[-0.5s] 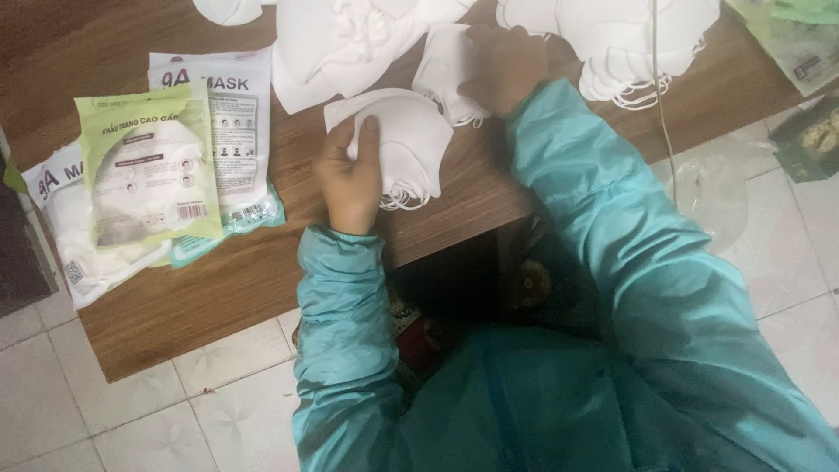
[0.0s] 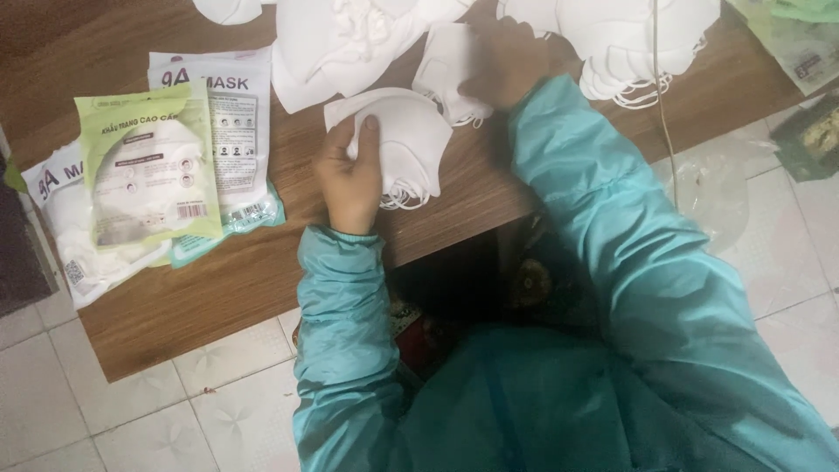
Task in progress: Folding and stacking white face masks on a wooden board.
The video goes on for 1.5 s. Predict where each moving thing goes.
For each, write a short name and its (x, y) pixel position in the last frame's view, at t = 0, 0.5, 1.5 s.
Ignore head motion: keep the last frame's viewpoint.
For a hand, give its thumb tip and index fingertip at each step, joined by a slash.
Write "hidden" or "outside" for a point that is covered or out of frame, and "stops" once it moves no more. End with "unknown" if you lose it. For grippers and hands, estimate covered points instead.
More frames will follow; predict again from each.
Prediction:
stack of folded white face masks: (397, 140) (397, 141) (380, 144)
single white face mask: (448, 69) (453, 70) (426, 128)
left hand: (372, 125)/(367, 117) (372, 124)/(366, 116) (354, 119)/(356, 111)
right hand: (467, 88)/(472, 24) (481, 74)/(478, 52) (457, 108)/(435, 71)

